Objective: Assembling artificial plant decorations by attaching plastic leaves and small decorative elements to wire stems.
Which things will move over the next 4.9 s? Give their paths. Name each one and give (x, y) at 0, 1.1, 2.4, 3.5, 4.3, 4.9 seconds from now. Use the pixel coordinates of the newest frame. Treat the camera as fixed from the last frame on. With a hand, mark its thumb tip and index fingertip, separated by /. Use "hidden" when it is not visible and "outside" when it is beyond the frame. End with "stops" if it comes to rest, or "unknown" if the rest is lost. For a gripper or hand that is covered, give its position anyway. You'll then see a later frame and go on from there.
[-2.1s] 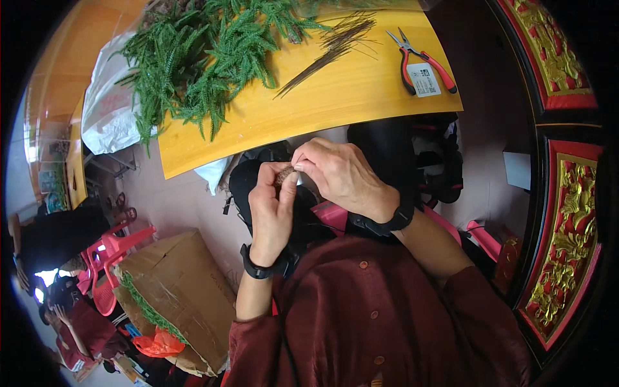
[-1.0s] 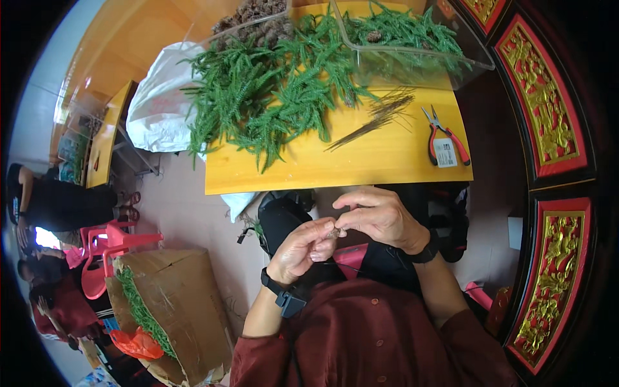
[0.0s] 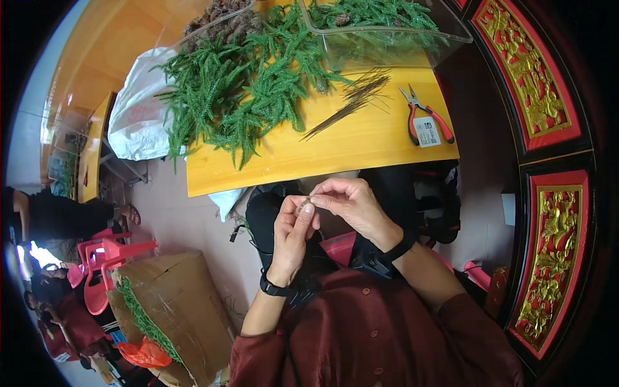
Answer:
small brown pine cone: (304, 206) (343, 201) (343, 215) (352, 205) (359, 191) (335, 209)
green plastic pine sprig ring: hidden (287, 87) (296, 178) (325, 191) (329, 189) (321, 192)
thin brown wire: (309, 197) hidden (353, 195) (357, 187) (358, 168) (336, 196)
left hand: (310, 205)/(313, 203) (297, 91)/(286, 86) (288, 198)/(281, 176) (326, 199)/(326, 190) (307, 193)/(307, 183) (308, 196)/(309, 191)
right hand: (316, 201)/(311, 196) (355, 186)/(349, 189) (358, 197)/(346, 193) (359, 190)/(355, 193) (368, 177)/(362, 177) (338, 200)/(339, 199)

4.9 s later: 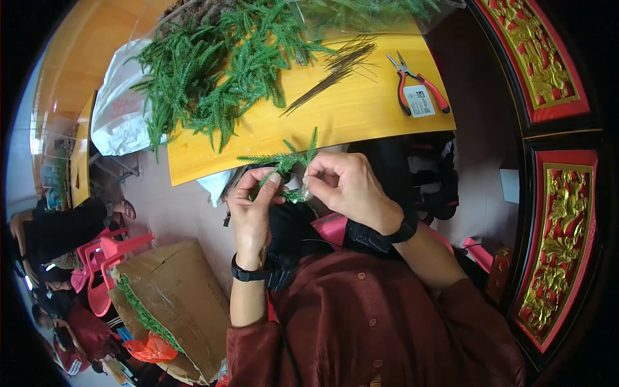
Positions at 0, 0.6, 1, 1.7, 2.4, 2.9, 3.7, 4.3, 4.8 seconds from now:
small brown pine cone: (308, 192) (315, 183) (327, 183) hidden hidden (311, 181) hidden hidden (313, 192)
green plastic pine sprig ring: (290, 172) (297, 168) (302, 172) (304, 171) (305, 170) (294, 171) (294, 166) (299, 170) (323, 189)
thin brown wire: (308, 175) (315, 167) (326, 163) (322, 164) (315, 172) hidden hidden hidden hidden
left hand: (275, 178)/(277, 172) (276, 176)/(280, 164) (273, 174)/(283, 162) (276, 170)/(285, 161) (288, 172)/(294, 164) (279, 175)/(286, 170) (299, 179)/(297, 175) (310, 184)/(308, 179) (306, 186)/(306, 181)
right hand: (310, 180)/(312, 179) (317, 169)/(321, 168) (326, 168)/(329, 168) (326, 168)/(333, 167) (321, 174)/(328, 172) (304, 187)/(311, 172) (304, 187)/(315, 178) (319, 170)/(318, 157) (322, 159)/(316, 167)

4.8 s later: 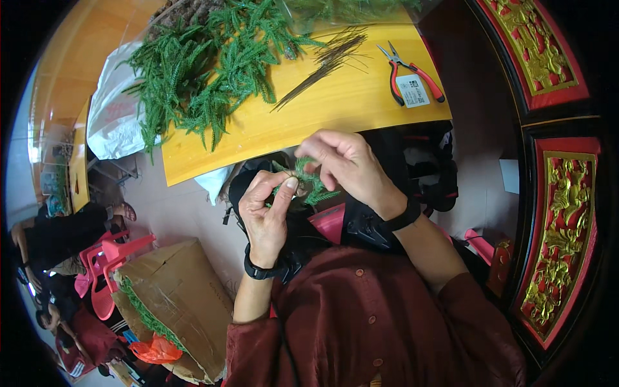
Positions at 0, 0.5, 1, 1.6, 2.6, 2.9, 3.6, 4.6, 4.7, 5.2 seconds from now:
small brown pine cone: (299, 188) (292, 211) hidden hidden hidden hidden hidden hidden hidden (262, 216)
green plastic pine sprig ring: (309, 184) (298, 221) (292, 209) (279, 187) (280, 201) (294, 194) (265, 269) (259, 259) (262, 250) (273, 227)
red and black pliers: (405, 71) (405, 71) (405, 71) (405, 71) (330, 143) (337, 139) (309, 193) (306, 198) (305, 194) (309, 178)
left hand: (292, 181)/(291, 176) (291, 202)/(294, 197) (284, 194)/(280, 193) (273, 192)/(270, 188) (276, 208)/(271, 207) (283, 195)/(278, 192) (251, 229)/(259, 231) (253, 218)/(267, 225) (258, 211)/(269, 217) (262, 192)/(263, 190)
right hand: (306, 153)/(302, 161) (304, 188)/(294, 185) (294, 183)/(295, 182) (374, 93)/(383, 80) (301, 189)/(307, 160) (315, 169)/(315, 149) (321, 215)/(290, 196) (319, 207)/(291, 195) (323, 207)/(298, 192) (330, 199)/(303, 176)

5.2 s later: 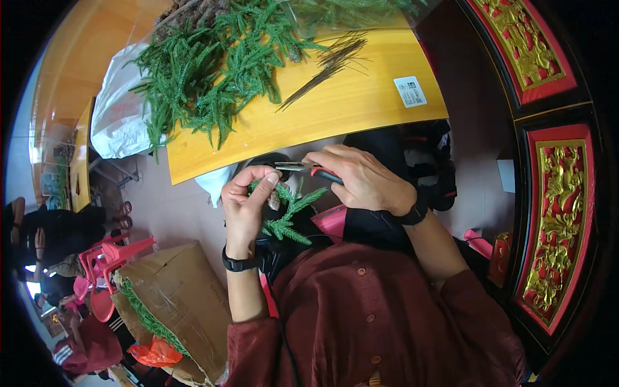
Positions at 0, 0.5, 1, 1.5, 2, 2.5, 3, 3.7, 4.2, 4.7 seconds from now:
small brown pine cone: (274, 200) (281, 201) (287, 201) (286, 200) (285, 200) (287, 197) (288, 194) (285, 187) stops
green plastic pine sprig ring: (284, 211) (279, 230) (302, 210) (275, 230) (300, 208) (298, 196) (299, 202) (297, 193) stops
red and black pliers: (315, 169) (318, 183) (315, 168) (320, 180) (322, 160) (314, 168) (323, 166) (315, 166) stops
left hand: (274, 177)/(275, 176) (277, 192)/(288, 194) (287, 174)/(289, 174) (276, 189)/(286, 197) (284, 171)/(285, 168) (280, 168)/(281, 167) (290, 177)/(293, 175) (282, 165)/(284, 164) stops
right hand: (337, 185)/(313, 163) (332, 185)/(307, 167) (331, 184)/(314, 163) (334, 182)/(309, 164) (331, 174)/(319, 159) (325, 182)/(318, 170) (336, 176)/(325, 160) (328, 180)/(319, 166) stops

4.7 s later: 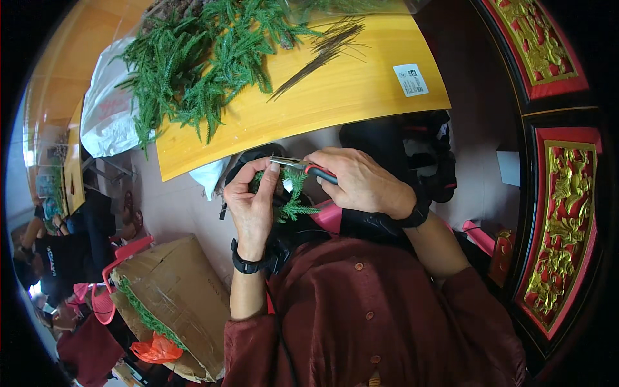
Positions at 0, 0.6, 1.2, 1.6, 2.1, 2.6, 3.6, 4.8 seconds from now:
small brown pine cone: (280, 189) (277, 187) (210, 237) (196, 276) (222, 247) (235, 224) (248, 198) (256, 197)
green plastic pine sprig ring: (291, 194) (287, 194) (227, 243) (211, 282) (239, 260) (248, 235) (260, 210) (267, 211)
red and black pliers: (309, 167) (308, 164) (235, 211) (243, 241) (275, 207) (283, 195) (293, 176) (305, 170)
left hand: (274, 165)/(277, 163) (272, 166)/(274, 162) (202, 213)/(205, 210) (179, 255)/(183, 249) (213, 225)/(216, 221) (232, 201)/(237, 201) (246, 174)/(248, 172) (252, 177)/(268, 176)
right hand: (324, 182)/(312, 163) (324, 175)/(313, 161) (248, 228)/(223, 202) (255, 276)/(213, 249) (297, 248)/(260, 220) (300, 229)/(272, 200) (307, 188)/(293, 173) (314, 182)/(298, 163)

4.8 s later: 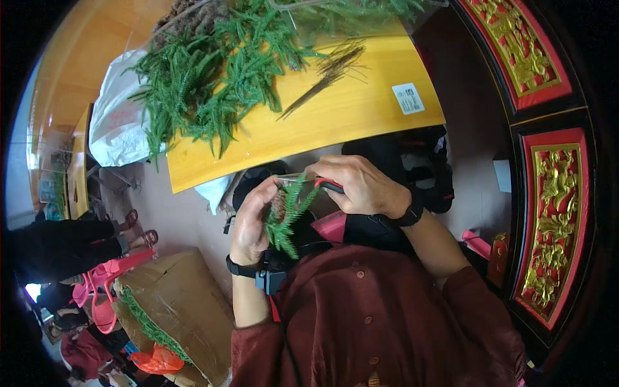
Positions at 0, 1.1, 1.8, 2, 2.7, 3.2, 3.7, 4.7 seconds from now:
green plastic pine sprig ring: (288, 216) (285, 246) hidden hidden hidden hidden hidden hidden
red and black pliers: (318, 182) (307, 160) outside outside (397, 76) stops
thin brown wire: hidden hidden hidden hidden hidden hidden (381, 82) (417, 69)
left hand: (276, 187)/(289, 186) (283, 242)/(253, 208) (162, 286)/(116, 247) (164, 259)/(126, 226) (294, 114)/(287, 100) (298, 87)/(300, 88) (373, 105)/(364, 105) (317, 25)/(327, 15)
right hand: (328, 192)/(315, 176) (284, 221)/(270, 199) unknown

